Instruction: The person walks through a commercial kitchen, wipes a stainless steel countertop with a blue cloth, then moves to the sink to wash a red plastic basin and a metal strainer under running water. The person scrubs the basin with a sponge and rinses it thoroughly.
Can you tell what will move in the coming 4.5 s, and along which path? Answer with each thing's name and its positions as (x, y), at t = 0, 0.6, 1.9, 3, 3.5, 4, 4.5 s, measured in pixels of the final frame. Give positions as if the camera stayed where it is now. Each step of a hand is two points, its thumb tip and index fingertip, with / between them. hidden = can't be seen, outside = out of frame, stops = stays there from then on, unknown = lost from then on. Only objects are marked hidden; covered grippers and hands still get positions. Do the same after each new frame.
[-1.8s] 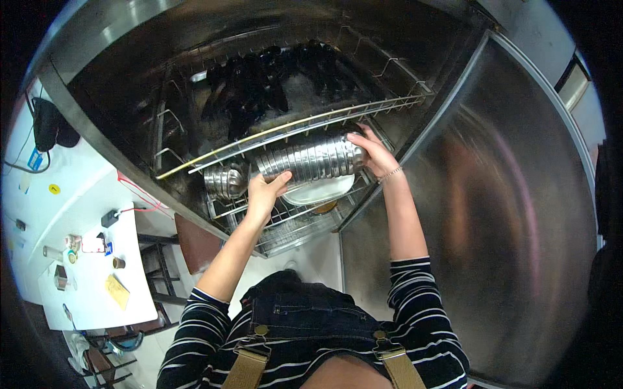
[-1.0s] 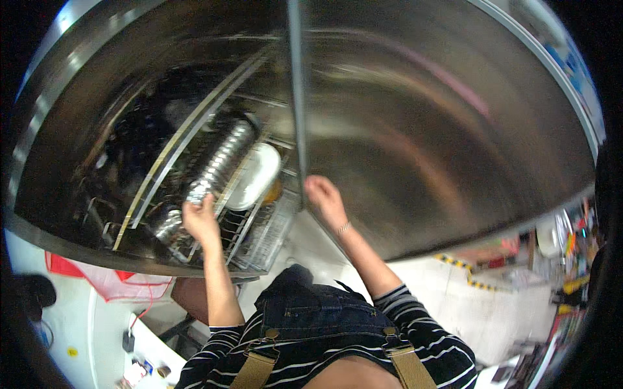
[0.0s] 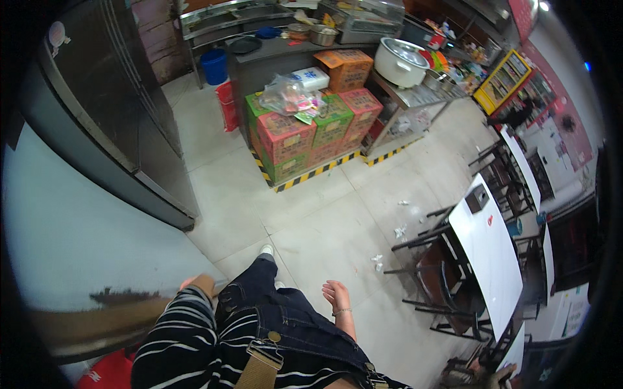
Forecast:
left hand: (210, 293)/(204, 292) (180, 280)/(179, 283) (167, 84)/(167, 85) (248, 32)/(243, 32) (300, 24)/(298, 23) (324, 17)/(321, 17) (364, 17)/(363, 18)
right hand: (331, 282)/(328, 282) (243, 78)/(244, 74) outside (266, 31)/(270, 34) (300, 33)/(302, 37) (341, 14)/(343, 16) (370, 21)/(372, 24)

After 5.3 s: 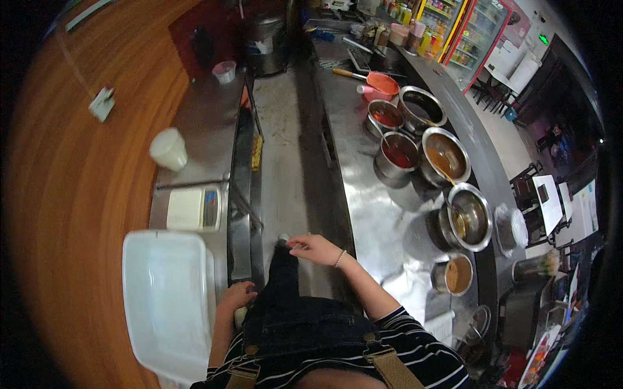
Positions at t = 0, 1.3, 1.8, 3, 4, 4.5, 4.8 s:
pink plastic scoop with chopsticks: (381, 86) (377, 72) (391, 62) (367, 57) (347, 47) stops
metal ladle with wooden handle: (354, 75) (369, 71) (361, 70) (332, 68) (304, 53) (298, 48) (301, 45)
blue cloth: hidden (325, 32) (325, 32) (328, 35) (335, 45) (345, 47) (357, 43)
left hand: (255, 292)/(252, 285) (343, 84)/(348, 82) (344, 84)/(342, 87) (324, 44)/(331, 41) (333, 52)/(335, 53) (345, 56)/(350, 55) (361, 51)/(365, 50)
right hand: (294, 252)/(290, 243) (352, 94)/(351, 97) (363, 80)/(364, 84) (336, 74)/(338, 76) (312, 59)/(312, 63) (305, 60)/(305, 62) (306, 59)/(306, 62)

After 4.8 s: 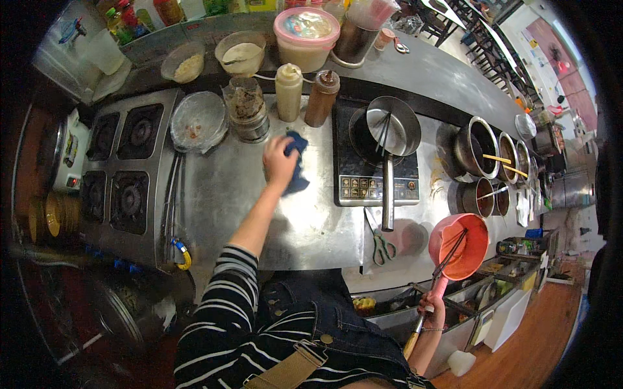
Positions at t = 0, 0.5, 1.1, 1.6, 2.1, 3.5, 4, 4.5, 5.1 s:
pink plastic scoop with chopsticks: (458, 247) (454, 247) (460, 229) (462, 233) (461, 243) (473, 266) (498, 265) stops
metal ladle with wooden handle: (422, 316) (421, 321) (441, 309) (441, 308) (433, 316) (439, 331) (472, 319) (480, 312) (473, 315)
blue cloth: (294, 162) (311, 193) (209, 254) (337, 261) (298, 211) (415, 239) (436, 182) (451, 198) (439, 157)
left hand: (296, 154)/(293, 144) (316, 195)/(319, 191) (215, 239)/(200, 232) (334, 243)/(327, 240) (304, 226)/(303, 215) (412, 233)/(408, 217) (431, 175)/(426, 162) (445, 203)/(445, 195) (435, 152)/(431, 147)
right hand: (430, 298)/(430, 296) (429, 300)/(429, 297) (448, 282)/(446, 280) (446, 285)/(444, 282) (441, 292)/(439, 289) (445, 313)/(445, 312) (474, 305)/(475, 302) (482, 300)/(482, 298) (477, 301)/(476, 299)

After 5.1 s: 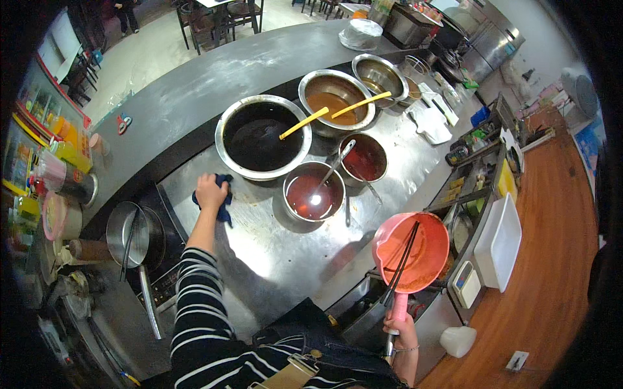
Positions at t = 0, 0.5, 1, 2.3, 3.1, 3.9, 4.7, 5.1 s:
pink plastic scoop with chopsticks: (412, 253) (408, 258) (407, 258) (418, 256) (422, 254) (424, 252) (443, 248) (456, 222)
metal ladle with wooden handle: (390, 342) (388, 347) (390, 345) (392, 342) (394, 345) (410, 336) (431, 319) (449, 284)
blue cloth: (218, 196) (224, 195) (224, 195) (198, 182) (243, 202) (337, 252) (341, 214) (374, 196)
left hand: (227, 185)/(219, 183) (231, 182)/(224, 177) (237, 185)/(224, 175) (209, 169)/(201, 163) (262, 202)/(264, 197) (347, 267)/(344, 244) (352, 220)/(333, 210) (384, 202)/(368, 192)
right hand: (389, 323)/(390, 318) (386, 328)/(389, 323) (387, 326)/(389, 321) (392, 323)/(394, 317) (395, 323)/(397, 317) (408, 315)/(409, 310) (427, 301)/(428, 297) (445, 268)/(445, 265)

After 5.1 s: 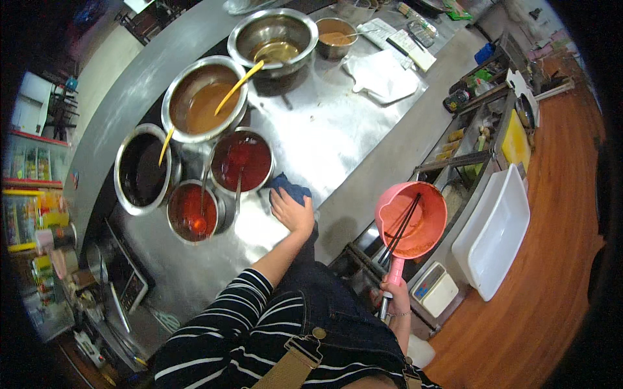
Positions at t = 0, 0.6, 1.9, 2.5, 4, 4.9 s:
pink plastic scoop with chopsticks: (412, 220) (437, 180) (492, 107) (506, 79) (517, 52) (511, 60)
metal ladle with wooden handle: (385, 306) (428, 259) (509, 148) (521, 100) (508, 28) (513, 42)
blue cloth: (289, 192) (329, 78) (322, 145) hidden hidden hidden
left hand: (304, 196)/(279, 188) (338, 86)/(326, 69) (332, 120)/(313, 117) (502, 89)/(499, 93) (501, 29)/(500, 29) (505, 40)/(504, 40)
right hand: (383, 285)/(386, 279) (422, 240)/(424, 234) (496, 139)/(495, 139) (509, 94)/(508, 95) (513, 48)/(511, 49) (508, 53)/(506, 53)

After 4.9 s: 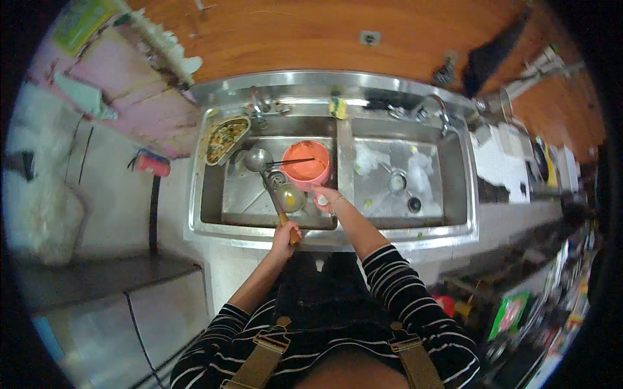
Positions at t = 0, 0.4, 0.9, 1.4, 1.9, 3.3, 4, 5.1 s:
pink plastic scoop with chopsticks: (306, 164) (312, 171) (311, 176) (311, 176) (311, 176) hidden hidden hidden
metal ladle with wooden handle: (273, 194) (283, 190) (274, 176) (254, 165) hidden hidden hidden hidden
red plastic basin: (444, 305) (444, 305) (444, 305) (444, 305) (444, 305) (428, 311) (401, 281) (352, 267)
metal wire strainer: hidden hidden hidden hidden hidden (425, 308) (418, 290) (357, 272)
left hand: (294, 222)/(293, 224) (305, 222)/(302, 221) (309, 197)/(309, 198) (301, 190)/(302, 183) (395, 242)/(398, 243) (422, 298)/(419, 297) (383, 267)/(381, 269) (323, 261)/(322, 262)
right hand: (312, 186)/(314, 191) (318, 201)/(318, 200) (381, 270)/(377, 268) (360, 323)/(358, 320) (391, 324)/(389, 321) (405, 317)/(406, 320) (399, 323)/(404, 320) (351, 302)/(353, 299)

